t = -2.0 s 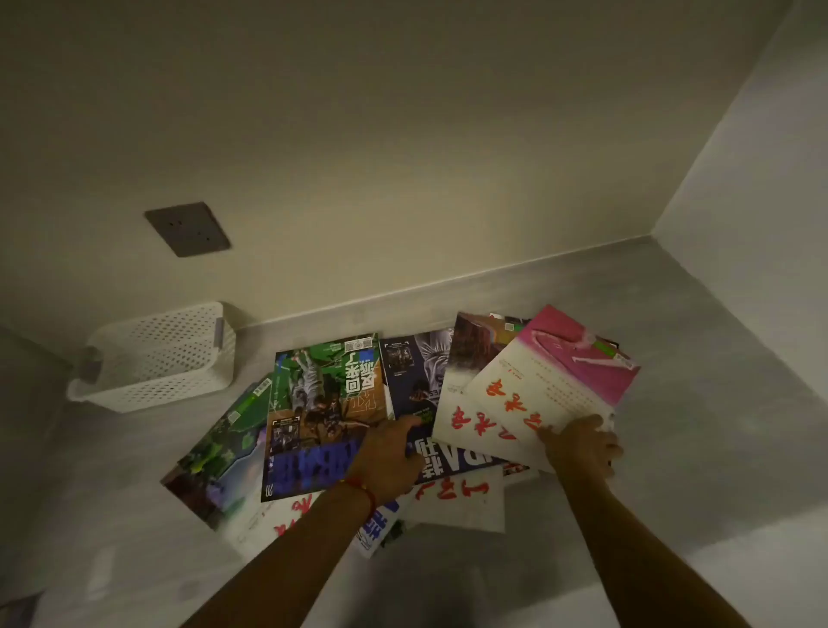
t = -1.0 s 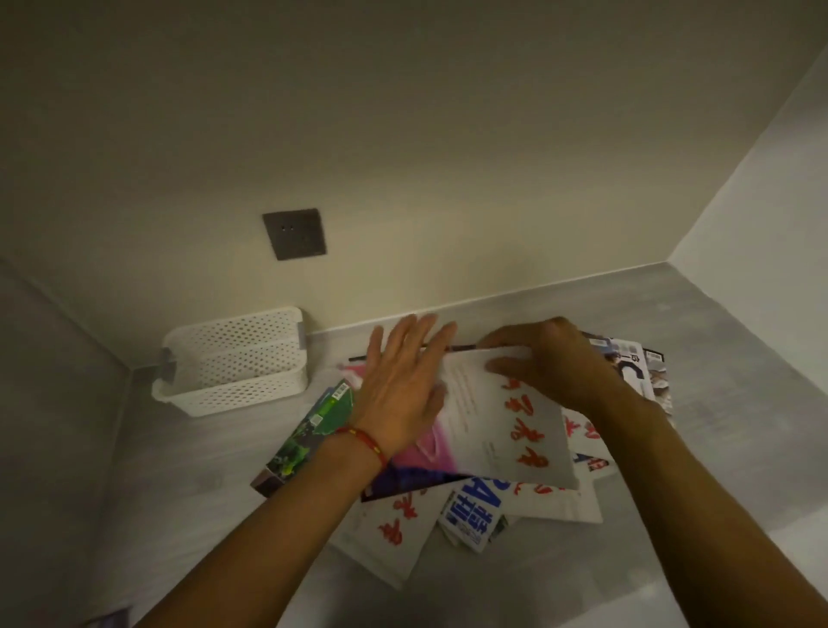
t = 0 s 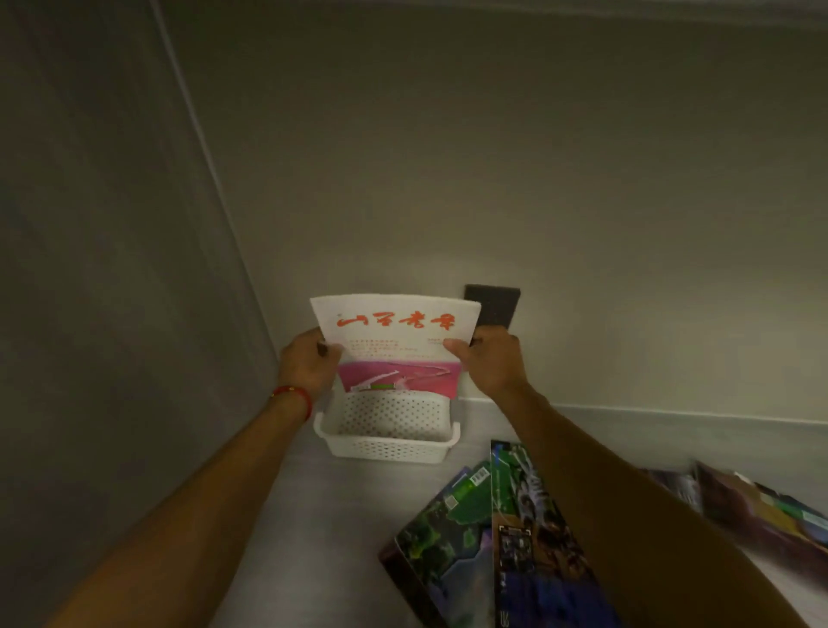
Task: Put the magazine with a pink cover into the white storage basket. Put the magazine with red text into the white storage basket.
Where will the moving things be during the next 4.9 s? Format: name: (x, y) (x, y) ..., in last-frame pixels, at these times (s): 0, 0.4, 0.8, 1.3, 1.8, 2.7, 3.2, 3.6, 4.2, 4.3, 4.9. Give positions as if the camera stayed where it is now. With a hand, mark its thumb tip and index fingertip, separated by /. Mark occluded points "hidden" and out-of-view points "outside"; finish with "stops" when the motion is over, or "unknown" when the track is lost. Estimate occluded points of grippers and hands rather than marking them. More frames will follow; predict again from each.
pink and white magazine: (396, 347) (391, 354) (396, 354) (393, 343) (379, 340) (379, 340) (379, 340) (379, 340) (379, 340) (379, 340) hidden
white magazine with red title and brown forest picture: (763, 531) (763, 531) (763, 531) (763, 531) (763, 531) outside (655, 530) (506, 474) (393, 342) stops
left hand: (336, 347)/(339, 339) (331, 348)/(334, 343) (342, 354)/(334, 346) (378, 378)/(372, 351) (575, 589)/(615, 569) outside (660, 485)/(663, 489) (466, 439)/(469, 426) (335, 348)/(336, 355) (339, 351)/(339, 362) (355, 378)/(347, 360)
right hand: (448, 340)/(455, 334) (434, 340)/(440, 340) (435, 351)/(438, 342) (521, 467)/(511, 470) (767, 607)/(811, 604) outside (790, 541)/(754, 541) (587, 470)/(567, 465) (451, 338)/(455, 342) (449, 341)/(452, 346) (444, 382)/(449, 358)

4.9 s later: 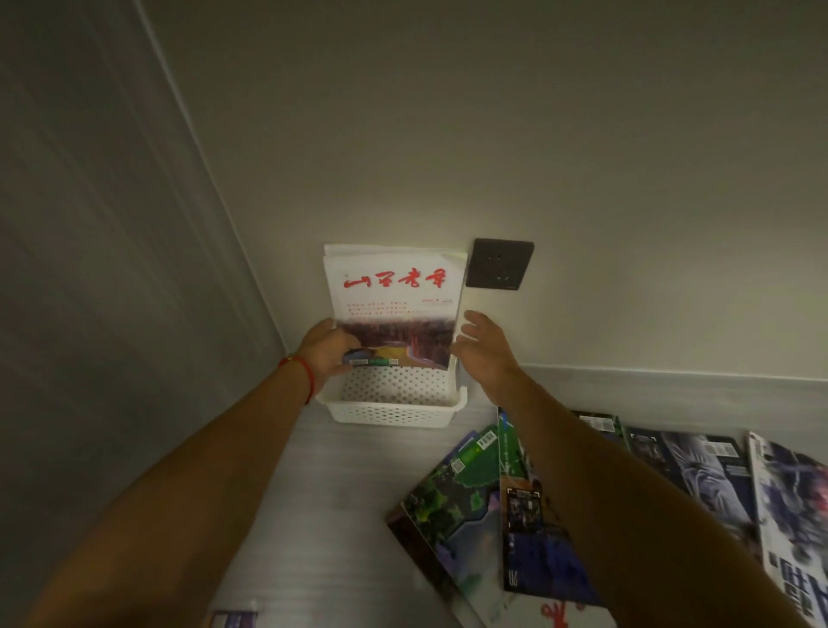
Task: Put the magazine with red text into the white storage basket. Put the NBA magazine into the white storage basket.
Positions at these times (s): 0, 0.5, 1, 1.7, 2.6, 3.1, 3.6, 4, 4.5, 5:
white NBA magazine with a large 3: (796, 524) (796, 524) (792, 544) outside (517, 461) (394, 304) (400, 320) (398, 312) (398, 311) (388, 308)
left hand: (357, 344)/(348, 324) (551, 467)/(571, 455) (752, 583)/(752, 539) outside (486, 446)/(491, 424) (326, 313)/(333, 307) (347, 324)/(348, 319) (353, 339)/(349, 309) (351, 334)/(340, 303) (519, 537)/(534, 508)
right hand: (452, 346)/(457, 321) (652, 499)/(639, 484) outside outside (617, 462)/(611, 431) (466, 300)/(473, 288) (451, 312)/(454, 314) (458, 307)/(453, 318) (458, 324)/(453, 310) (641, 547)/(648, 523)

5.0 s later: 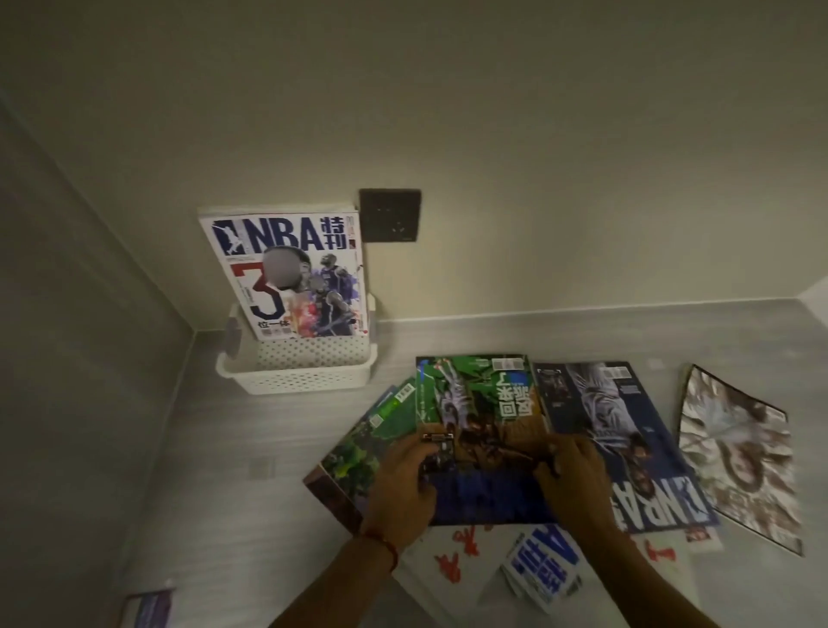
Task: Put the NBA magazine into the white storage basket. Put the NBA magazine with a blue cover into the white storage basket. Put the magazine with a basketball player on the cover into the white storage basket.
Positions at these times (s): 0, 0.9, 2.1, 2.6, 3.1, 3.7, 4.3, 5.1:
blue NBA magazine with a Wolves player: (618, 443) (629, 440) (374, 401) (284, 285) (292, 279) stops
left hand: (427, 476)/(441, 448) (469, 504)/(473, 469) (331, 374)/(339, 354) (200, 284)/(210, 271) (226, 286)/(233, 284) (250, 301)/(242, 278) (431, 504)/(442, 471) (488, 436)/(503, 378)
right hand: (541, 468)/(548, 446) (678, 467)/(688, 458) (437, 374)/(427, 366) (355, 273)/(351, 260) (347, 271)/(355, 277) (375, 305)/(368, 293) (523, 459)/(548, 450) (522, 431)/(510, 411)

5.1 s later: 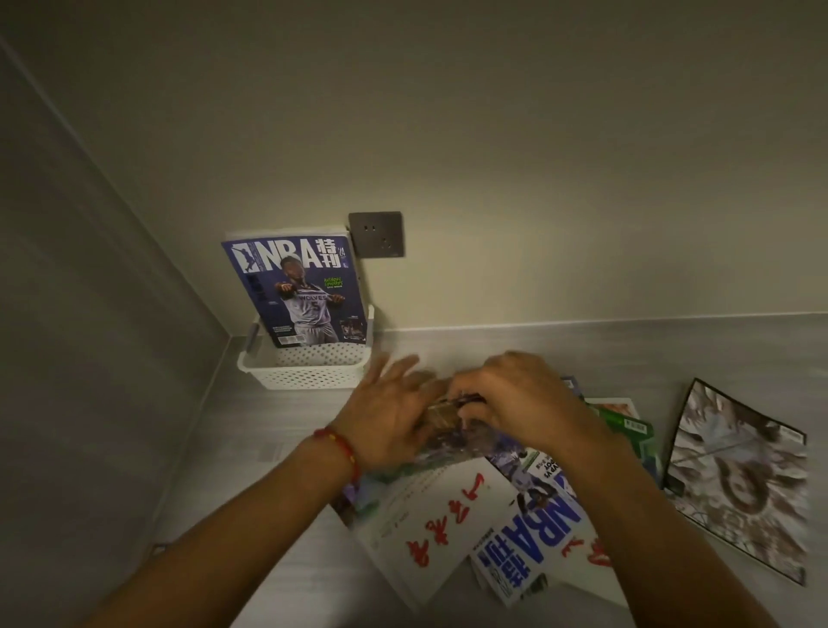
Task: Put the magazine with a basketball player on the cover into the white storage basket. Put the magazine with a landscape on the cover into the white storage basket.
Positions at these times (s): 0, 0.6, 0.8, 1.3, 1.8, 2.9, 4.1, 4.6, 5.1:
NBA magazine with green court game photo: (440, 434) (353, 377) (290, 310) (255, 283) (266, 288) (268, 270) stops
white magazine with red title and green landscape: (420, 511) (420, 511) (420, 511) (420, 511) (420, 511) (417, 478) (305, 339) (267, 297) (284, 299)
left hand: (434, 421)/(452, 371) (291, 381)/(299, 357) (235, 325)/(245, 311) (224, 296)/(228, 285) (254, 303)/(249, 294) (386, 494)/(391, 463) (250, 343)/(256, 333) (227, 298)/(229, 293) (261, 315)/(252, 303)
right hand: (456, 414)/(447, 397) (409, 359)/(399, 348) (347, 300)/(356, 301) (317, 264)/(329, 270) (352, 282)/(356, 290) (469, 467)/(479, 443) (385, 331)/(390, 344) (337, 274)/(340, 281) (354, 309)/(349, 307)

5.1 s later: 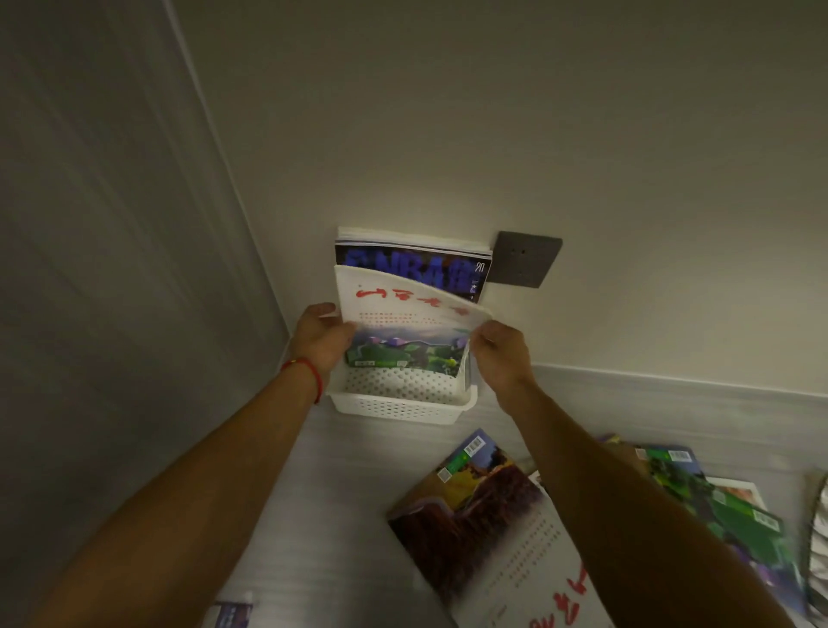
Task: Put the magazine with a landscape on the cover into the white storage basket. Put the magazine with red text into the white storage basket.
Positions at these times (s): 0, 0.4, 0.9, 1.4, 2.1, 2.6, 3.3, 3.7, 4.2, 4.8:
white magazine with red title and green landscape: (408, 324) (418, 314) (437, 336) (437, 336) (437, 336) (437, 336) (437, 336) hidden hidden hidden
white magazine with red title and brown forest picture: (498, 544) (498, 544) (497, 568) (562, 581) (499, 444) (413, 289) (411, 324) (408, 310) stops
white NBA magazine with several players: (606, 543) (606, 543) (606, 543) (606, 543) (606, 543) (606, 543) (606, 543) (606, 543) (591, 559) (624, 550)
left hand: (358, 331)/(347, 314) (367, 357)/(365, 334) (464, 625)/(475, 557) (558, 557)/(557, 497) (439, 439)/(437, 415) (336, 297)/(343, 289) (349, 325)/(343, 312) (358, 385)/(366, 359) (539, 600)/(563, 548) (669, 536)/(667, 468)
right hand: (473, 341)/(464, 337) (531, 423)/(522, 412) (574, 589)/(592, 558) (648, 568)/(622, 538) (588, 454)/(573, 439) (494, 292)/(498, 298) (473, 325)/(475, 320) (537, 420)/(528, 405) (665, 586)/(702, 551) (734, 549)/(715, 524)

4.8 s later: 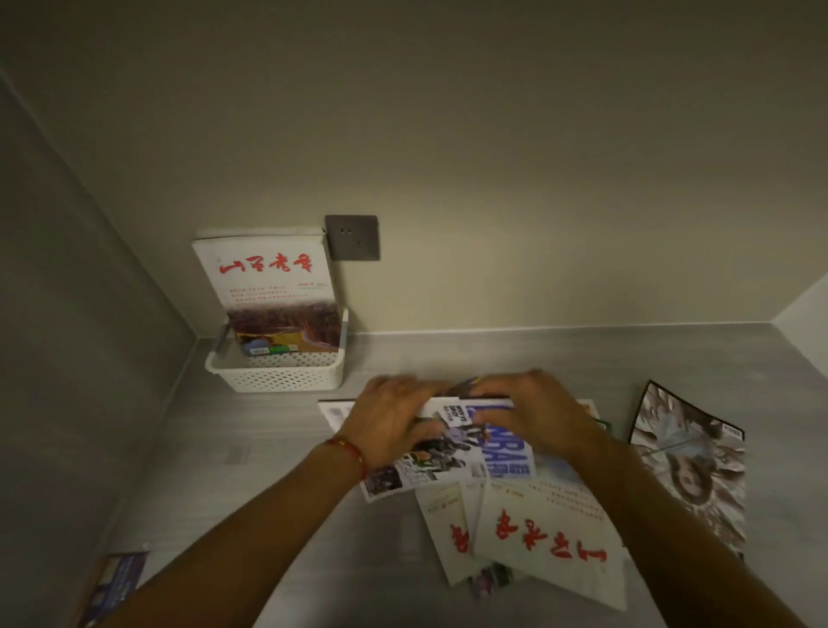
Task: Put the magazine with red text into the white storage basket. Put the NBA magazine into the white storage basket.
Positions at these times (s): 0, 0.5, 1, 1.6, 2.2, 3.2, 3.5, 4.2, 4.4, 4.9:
white NBA magazine with several players: (433, 447) (371, 413) (281, 285) (280, 306) (282, 308) (277, 297) stops
white magazine with red title and green landscape: (556, 511) (556, 511) (556, 511) (556, 511) (556, 511) (545, 487) (548, 481) (468, 445) (430, 439) (281, 301)
left hand: (442, 420)/(446, 372) (304, 376)/(314, 368) (184, 292)/(187, 287) (207, 307)/(208, 304) (221, 321)/(209, 308) (471, 514)/(489, 475) (476, 503)/(493, 466) (428, 413)/(437, 397) (380, 414)/(388, 399) (216, 318)/(220, 311)
right hand: (471, 414)/(467, 402) (413, 387)/(412, 377) (303, 275)/(317, 264) (312, 278)/(316, 283) (324, 300)/(330, 288) (570, 523)/(619, 519) (599, 507)/(609, 484) (580, 383)/(594, 369) (486, 430)/(482, 417) (339, 302)/(347, 300)

